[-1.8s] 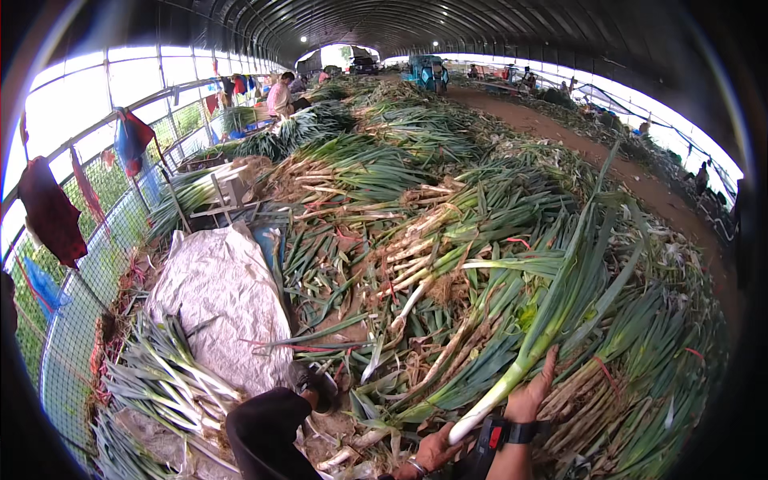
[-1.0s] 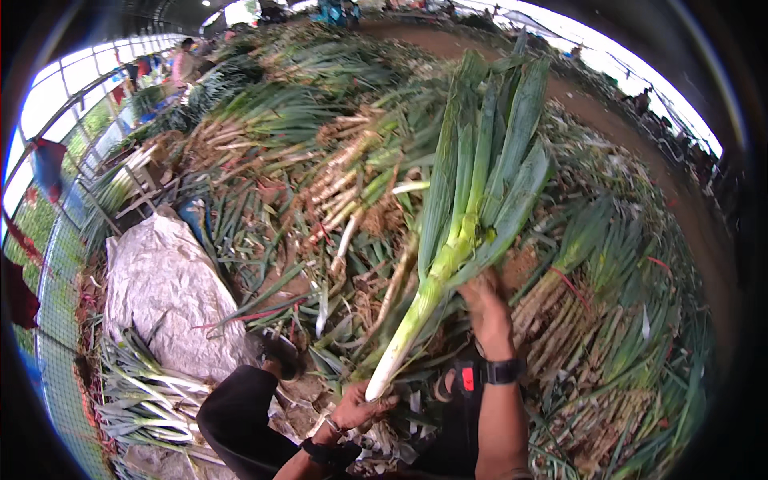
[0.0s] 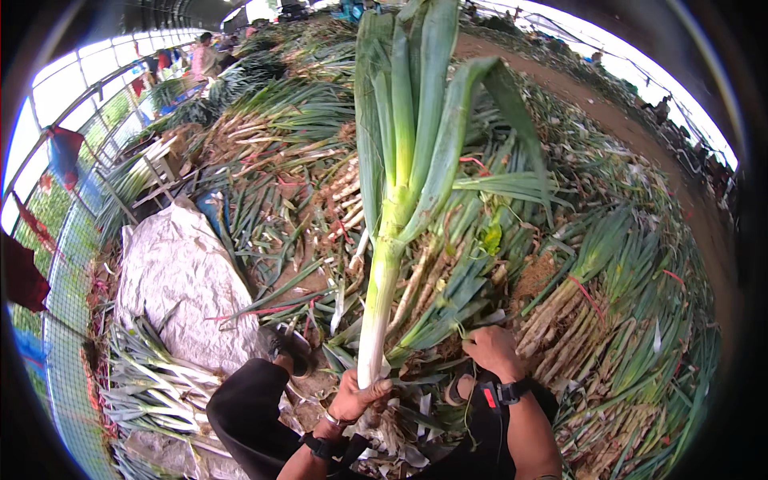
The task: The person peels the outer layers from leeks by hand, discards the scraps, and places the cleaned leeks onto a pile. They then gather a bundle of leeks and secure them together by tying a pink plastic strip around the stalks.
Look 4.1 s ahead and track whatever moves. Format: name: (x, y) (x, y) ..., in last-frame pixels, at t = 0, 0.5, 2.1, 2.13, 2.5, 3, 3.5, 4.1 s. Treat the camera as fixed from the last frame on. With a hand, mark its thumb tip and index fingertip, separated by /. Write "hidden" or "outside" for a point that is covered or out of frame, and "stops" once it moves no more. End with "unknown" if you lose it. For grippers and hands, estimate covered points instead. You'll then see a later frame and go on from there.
large leek with white stalk and green leaves: (392, 228) (485, 296) (490, 299) (490, 299) (487, 300) (485, 302) (515, 315) (504, 303)
left hand: (389, 384)/(385, 390) (413, 388)/(402, 364) (452, 342)/(443, 324) (463, 344)/(451, 324) (460, 346)/(448, 339) (414, 376)/(412, 363) (240, 465)/(225, 447) (412, 391)/(396, 355)
right hand: (466, 335)/(470, 335) (500, 278)/(479, 266) (504, 291)/(488, 275) (502, 291)/(485, 277) (491, 293)/(486, 278) (497, 285)/(490, 271) (553, 261)/(551, 265) (532, 275)/(528, 266)

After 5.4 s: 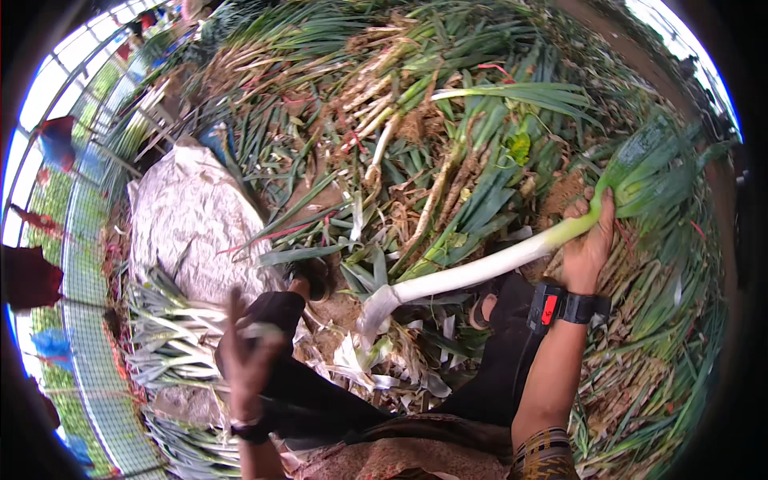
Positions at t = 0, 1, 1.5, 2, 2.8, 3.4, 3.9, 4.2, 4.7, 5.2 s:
large leek with white stalk and green leaves: (552, 238) (547, 242) (541, 232) (558, 230) (546, 208) (550, 232) (542, 235) (542, 237) (539, 237) (526, 237)
left hand: (278, 336)/(236, 294) (407, 333)/(403, 327) (302, 385)/(274, 336) (276, 367)/(274, 350) (485, 262)/(481, 233) (205, 283)/(218, 283) (368, 275)/(367, 245) (369, 274)/(372, 248) (322, 296)/(316, 275) (393, 238)/(399, 243)
right hand: (610, 190)/(596, 187) (604, 188)/(593, 194) (603, 187)/(591, 193) (622, 193)/(610, 199) (576, 191)/(565, 180) (598, 199)/(588, 201) (615, 202)/(600, 187) (618, 204)/(606, 194) (609, 204)/(601, 207) (599, 202)/(592, 205)

